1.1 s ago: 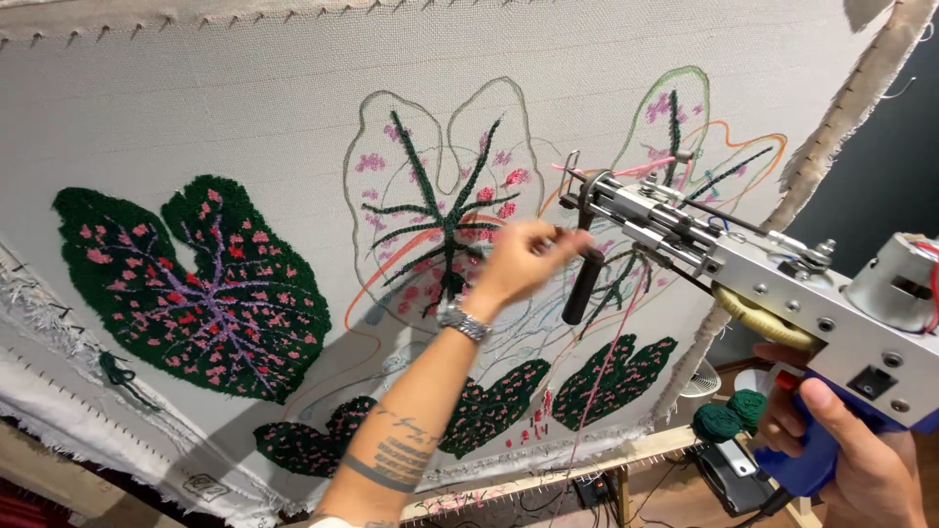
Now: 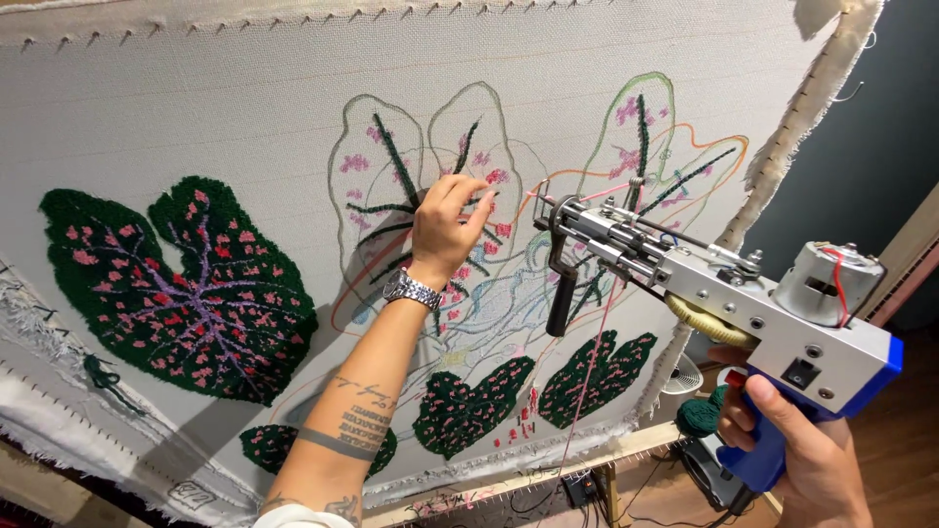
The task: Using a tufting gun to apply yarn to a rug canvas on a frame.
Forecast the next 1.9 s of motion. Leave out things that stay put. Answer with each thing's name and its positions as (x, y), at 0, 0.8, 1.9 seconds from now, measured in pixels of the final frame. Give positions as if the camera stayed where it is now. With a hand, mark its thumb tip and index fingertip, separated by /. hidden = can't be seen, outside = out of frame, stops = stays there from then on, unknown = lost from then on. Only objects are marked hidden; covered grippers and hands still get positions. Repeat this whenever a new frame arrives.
silver and blue tufting gun: (745, 311) (688, 304) (690, 297)
pink yarn strand: (575, 198) (530, 210) (535, 209)
left hand: (490, 195)/(483, 190) (528, 280)/(541, 275) (553, 301)/(554, 307)
right hand: (757, 381)/(721, 355) (711, 364)/(696, 330) (717, 353)/(686, 315)

